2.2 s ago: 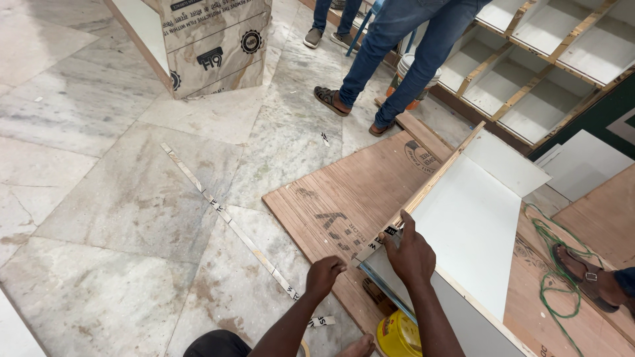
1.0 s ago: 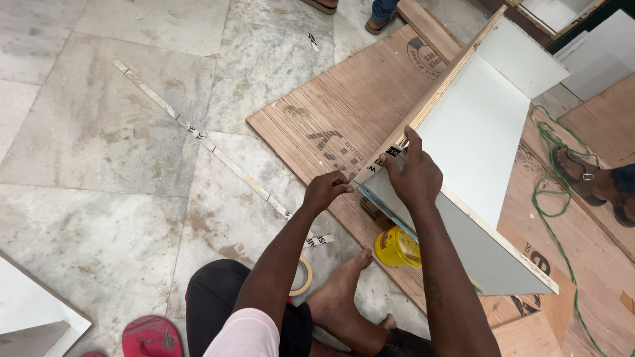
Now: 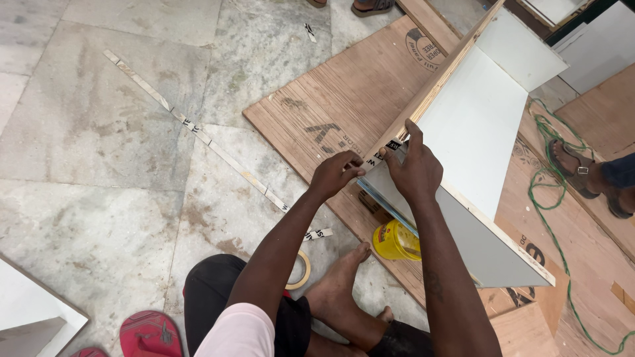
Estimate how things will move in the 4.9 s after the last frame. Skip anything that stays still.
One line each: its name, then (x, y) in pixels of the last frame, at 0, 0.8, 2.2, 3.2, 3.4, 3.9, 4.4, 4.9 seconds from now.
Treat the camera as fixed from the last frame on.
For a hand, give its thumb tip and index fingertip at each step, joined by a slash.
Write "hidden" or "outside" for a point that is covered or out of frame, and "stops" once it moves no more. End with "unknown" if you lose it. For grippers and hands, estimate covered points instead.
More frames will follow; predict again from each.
left hand: (365, 173)/(358, 163) (367, 176)/(353, 169) (352, 185)/(344, 180) (353, 187)/(344, 175) (351, 186)/(340, 170) (368, 170)/(367, 161) (382, 158)/(388, 139) (366, 167)/(374, 153)

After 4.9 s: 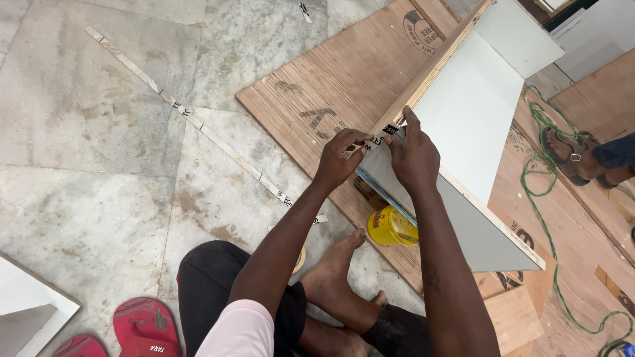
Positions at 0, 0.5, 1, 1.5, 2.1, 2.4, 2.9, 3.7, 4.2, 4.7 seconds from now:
left hand: (363, 151)/(371, 136) (343, 163)/(351, 153) (333, 172)/(336, 161) (377, 138)/(388, 114) (381, 132)/(398, 112) (384, 133)/(398, 113) (382, 133)/(394, 118) (379, 140)/(373, 123) (384, 134)/(376, 125) (384, 135)/(374, 128)

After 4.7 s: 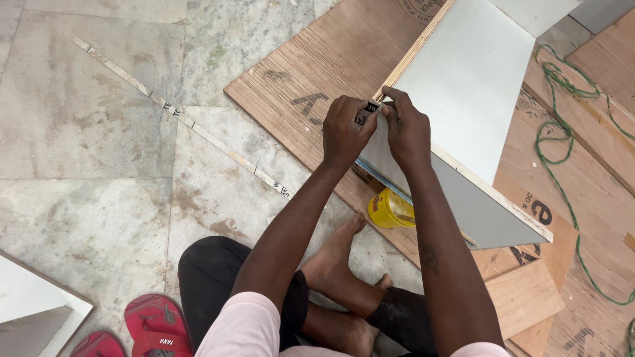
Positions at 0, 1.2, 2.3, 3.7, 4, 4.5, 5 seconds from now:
left hand: (374, 114)/(363, 107) (360, 130)/(353, 113) (337, 152)/(332, 148) (358, 202)/(360, 198) (374, 214)/(374, 220) (436, 309)/(431, 307) (419, 269)/(410, 270)
right hand: (384, 107)/(386, 90) (372, 108)/(382, 90) (370, 112)/(380, 91) (415, 137)/(433, 112) (530, 241)/(535, 255) (452, 275)/(463, 261) outside

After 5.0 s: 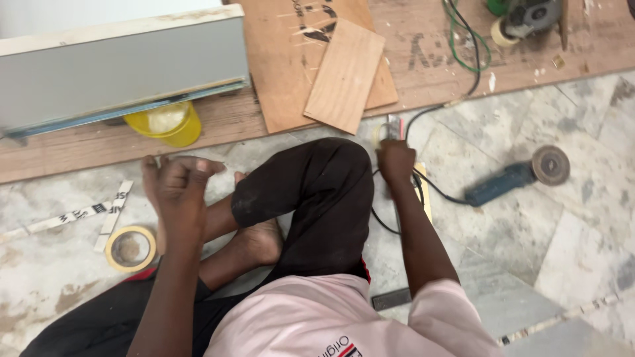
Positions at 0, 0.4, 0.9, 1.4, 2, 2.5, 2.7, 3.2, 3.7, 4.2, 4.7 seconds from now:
cream masking tape roll: (383, 137) (280, 132) (56, 252) outside outside outside outside outside outside outside outside
left hand: (200, 163)/(205, 169) (269, 172)/(257, 147) (155, 209)/(106, 179) (114, 212)/(48, 179) (67, 196)/outside (91, 189)/(23, 140) (81, 186)/(23, 145) (59, 181)/outside (48, 178)/outside (11, 166)/outside outside
right hand: (380, 150)/(384, 149) (290, 158)/(294, 147) (192, 205)/(188, 195) (116, 206)/(104, 194) (82, 179)/(66, 159) (75, 177)/(89, 166) (82, 177)/(96, 170) (47, 164)/(68, 123) (19, 169)/(11, 143) (4, 146)/(10, 139) outside

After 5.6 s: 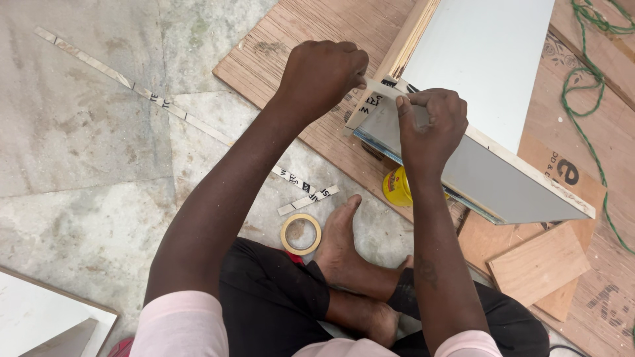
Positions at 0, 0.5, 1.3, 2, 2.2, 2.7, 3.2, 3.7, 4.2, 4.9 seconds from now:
left hand: (364, 85)/(353, 74) (366, 73)/(356, 64) (365, 72)/(353, 64) (357, 81)/(347, 76) (358, 73)/(345, 68) (360, 62)/(351, 57) (370, 60)/(359, 51) (378, 62)/(369, 55) (381, 62)/(372, 54) (380, 63)/(372, 60)
right hand: (398, 97)/(408, 104) (405, 91)/(413, 94) (402, 93)/(412, 94) (402, 91)/(409, 88) (398, 97)/(406, 93) (400, 88)/(407, 87) (400, 80)/(405, 79) (401, 73)/(407, 75) (396, 75)/(402, 74) (397, 81)/(408, 58)

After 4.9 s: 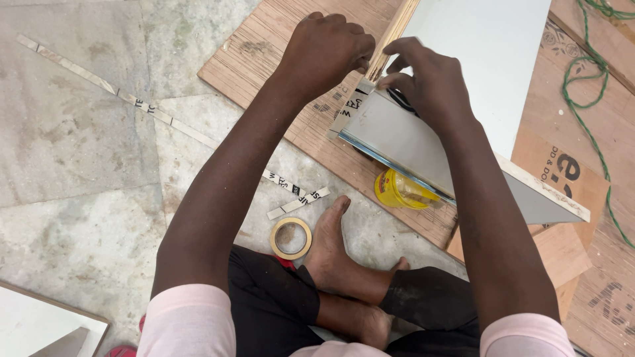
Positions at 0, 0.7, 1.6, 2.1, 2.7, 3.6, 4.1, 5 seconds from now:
left hand: (364, 61)/(355, 58) (363, 63)/(355, 57) (362, 61)/(355, 62) (364, 67)/(370, 64) (376, 77)/(377, 63) (363, 77)/(364, 73) (339, 99)/(340, 63) (335, 101)/(375, 58)
right hand: (381, 79)/(392, 55) (387, 83)/(376, 51) (380, 89)/(381, 54) (361, 79)/(385, 64) (376, 73)/(385, 65) (371, 74)/(378, 73) (385, 77)/(408, 30) (386, 91)/(394, 79)

